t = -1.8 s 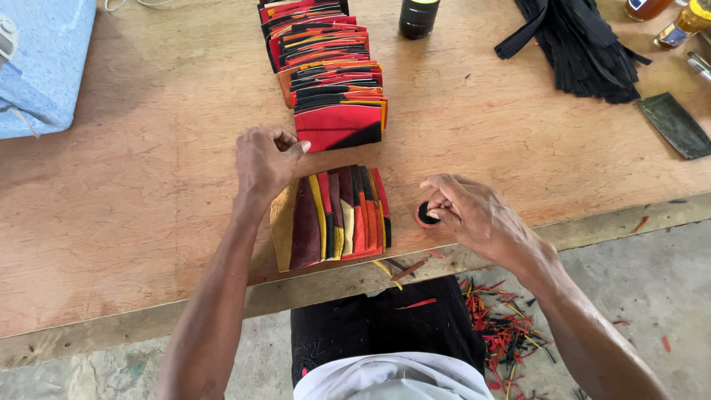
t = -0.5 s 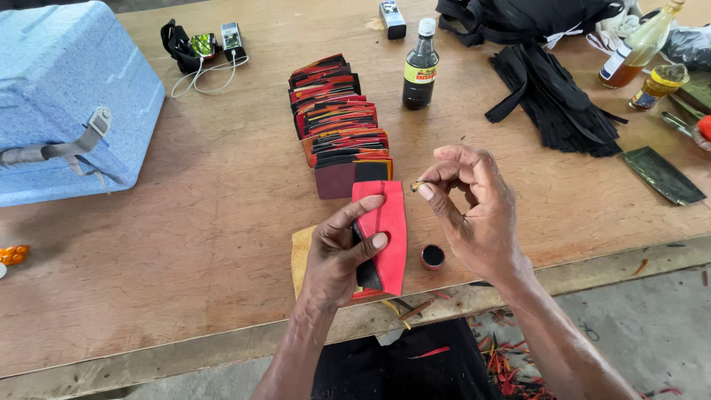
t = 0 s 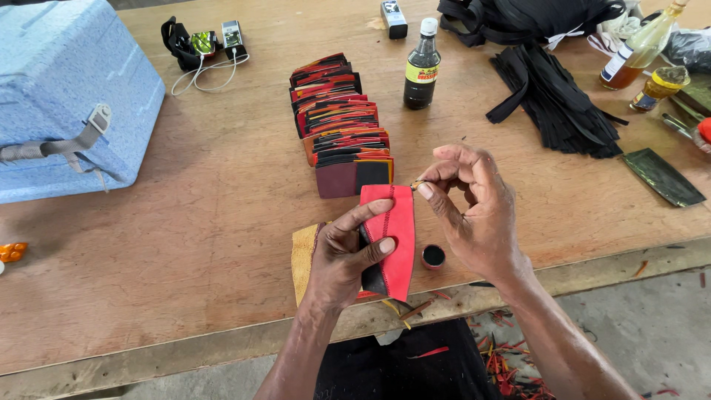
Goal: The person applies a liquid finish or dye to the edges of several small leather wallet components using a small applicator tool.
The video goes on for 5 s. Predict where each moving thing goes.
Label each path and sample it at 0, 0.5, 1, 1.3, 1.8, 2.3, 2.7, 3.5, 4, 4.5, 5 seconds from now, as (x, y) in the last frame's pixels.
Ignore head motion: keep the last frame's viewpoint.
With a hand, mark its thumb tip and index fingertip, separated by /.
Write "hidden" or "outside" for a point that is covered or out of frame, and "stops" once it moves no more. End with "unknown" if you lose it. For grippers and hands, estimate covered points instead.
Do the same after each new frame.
small dye applicator: (417, 186) (416, 190) (411, 200) (405, 211) (390, 235) (409, 230) (439, 236) (462, 236) (454, 230) (440, 254) (434, 257)
red and black leather piece: (388, 241) (386, 236) (382, 221) (374, 210) (360, 197) (356, 211) (262, 253) (282, 271) (288, 271) (308, 265) (308, 265)
left hand: (393, 246)/(389, 205) (394, 240)/(388, 200) (389, 225)/(381, 187) (380, 211)/(370, 174) (362, 195)/(350, 163) (351, 212)/(351, 172) (270, 248)/(252, 228) (314, 289)/(304, 283) (276, 286)/(307, 292) (323, 196)/(315, 191) (329, 196)/(321, 195)
right hand: (424, 187)/(442, 154) (421, 191)/(438, 161) (418, 203)/(431, 172) (410, 213)/(424, 182) (394, 237)/(403, 205) (415, 234)/(427, 198) (446, 235)/(460, 206) (469, 238)/(485, 209) (462, 232)/(473, 204) (446, 254)/(441, 230) (441, 259)/(435, 234)

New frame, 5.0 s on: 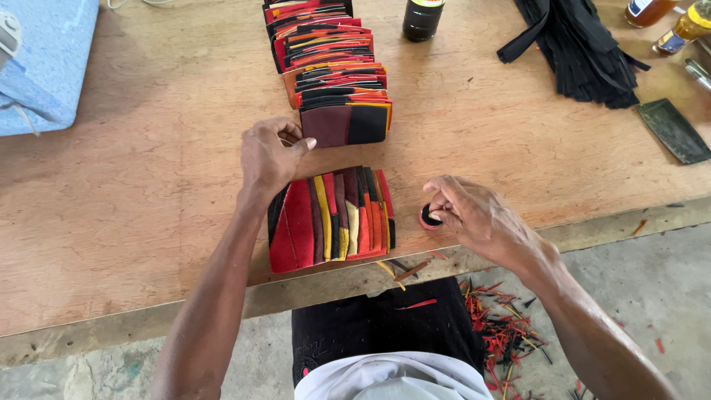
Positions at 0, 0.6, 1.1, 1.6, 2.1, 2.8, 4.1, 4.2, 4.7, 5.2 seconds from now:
small dye applicator: (430, 212) (435, 208) (446, 177) (422, 144) (420, 139) (423, 144) (388, 226) (398, 226) (431, 205) (454, 206)
maroon and black leather piece: (344, 124) (335, 114) (331, 172) (380, 208) (386, 212) (392, 205) (356, 151) (357, 155) (290, 184) (251, 232)
left hand: (312, 141)/(302, 139) (293, 103)/(281, 96) (334, 168)/(320, 132) (385, 208)/(374, 154) (393, 211)/(382, 159) (397, 202)/(387, 150) (356, 145)/(342, 105) (355, 149)/(343, 106) (302, 187)/(272, 156) (266, 249)/(270, 229)
right hand: (437, 214)/(432, 186) (442, 212)/(437, 183) (453, 176)/(472, 141) (431, 146)/(456, 100) (426, 140)/(452, 97) (428, 147)/(454, 104) (395, 225)/(407, 182) (404, 225)/(416, 182) (443, 206)/(462, 171) (462, 209)/(483, 177)

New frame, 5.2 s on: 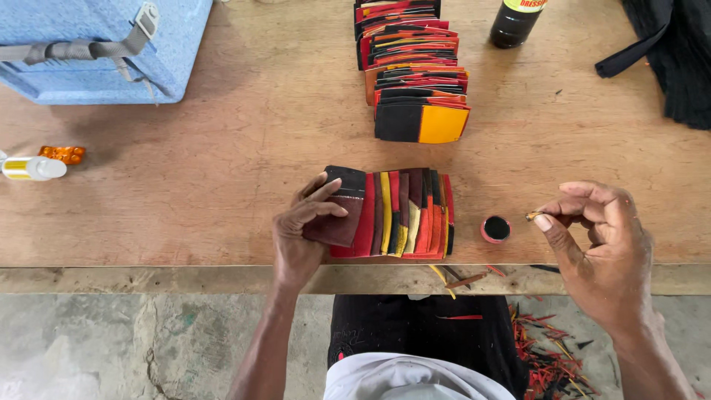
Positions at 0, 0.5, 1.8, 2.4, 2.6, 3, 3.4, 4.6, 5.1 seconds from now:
small dye applicator: (532, 216) (530, 208) (502, 222) (521, 196) (519, 175) (528, 153) (529, 153) (492, 189) (472, 221)
maroon and black leather piece: (337, 207) (348, 215) (370, 210) stops
black and yellow leather piece: (421, 123) (421, 123) (428, 131) (442, 182) (461, 195) (482, 210) (486, 209) (466, 161) (441, 137)
left hand: (335, 229)/(344, 210) (321, 247)/(357, 224) (402, 119)/(405, 110) (439, 166)/(431, 143) (458, 196)/(457, 153) (475, 210)/(478, 162) (480, 211)/(483, 163) (461, 158)/(453, 114) (427, 135)/(402, 82)
right hand: (541, 220)/(571, 191) (538, 211)/(565, 181) (506, 225)/(509, 195) (528, 197)/(557, 161) (529, 178)/(570, 139) (537, 155)/(582, 117) (537, 156)/(581, 117) (499, 193)/(528, 156) (482, 217)/(500, 189)

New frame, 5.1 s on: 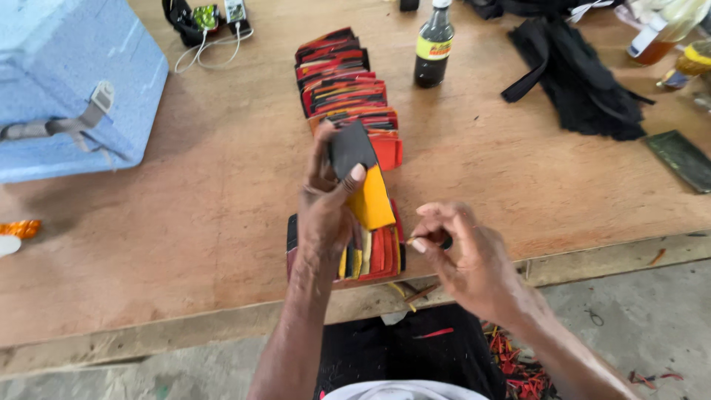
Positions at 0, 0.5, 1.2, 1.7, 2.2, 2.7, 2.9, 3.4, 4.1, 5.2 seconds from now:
small dye applicator: (410, 241) (461, 227) (453, 224) (445, 236) (446, 237) (449, 227) (458, 214) (442, 176) (427, 169) (414, 196)
black and yellow leather piece: (362, 174) (269, 246) (292, 254) (298, 247) stops
black and orange-red leather piece: (383, 152) (383, 152) (383, 152) (383, 152) (366, 154) (350, 146) (333, 139) (378, 194) (395, 226) (384, 192)
left hand: (360, 172)/(333, 131) (284, 261)/(278, 256) (273, 283)/(302, 268) (313, 185)/(305, 164) (336, 173)/(328, 167) (320, 145)/(310, 145) (306, 124)/(295, 124) (376, 194)/(367, 154) (397, 229)/(389, 184) (388, 192)/(375, 150)
right hand: (419, 236)/(428, 210) (469, 229)/(485, 199) (461, 225)/(473, 199) (451, 236)/(449, 212) (450, 238)/(445, 214) (456, 230)/(458, 200) (461, 216)/(471, 185) (450, 178)/(475, 140) (433, 171)/(458, 136) (421, 197)/(437, 162)

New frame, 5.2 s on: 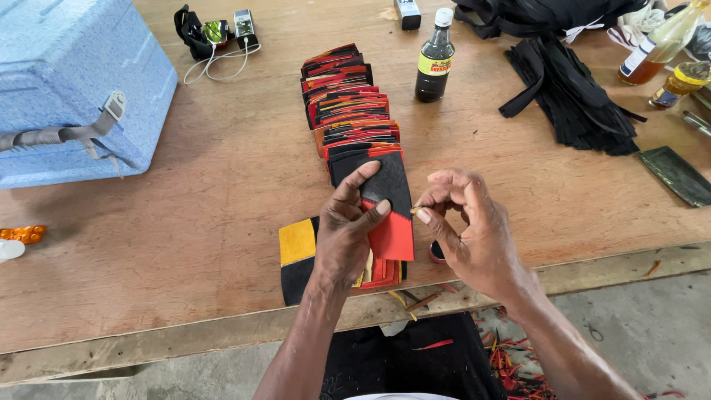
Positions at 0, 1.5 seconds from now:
small dye applicator: (414, 210) (454, 246)
black and orange-red leather piece: (387, 207) (283, 262)
left hand: (389, 206)/(376, 166) (281, 289)/(279, 283)
right hand: (421, 211)/(437, 178) (462, 250)/(478, 219)

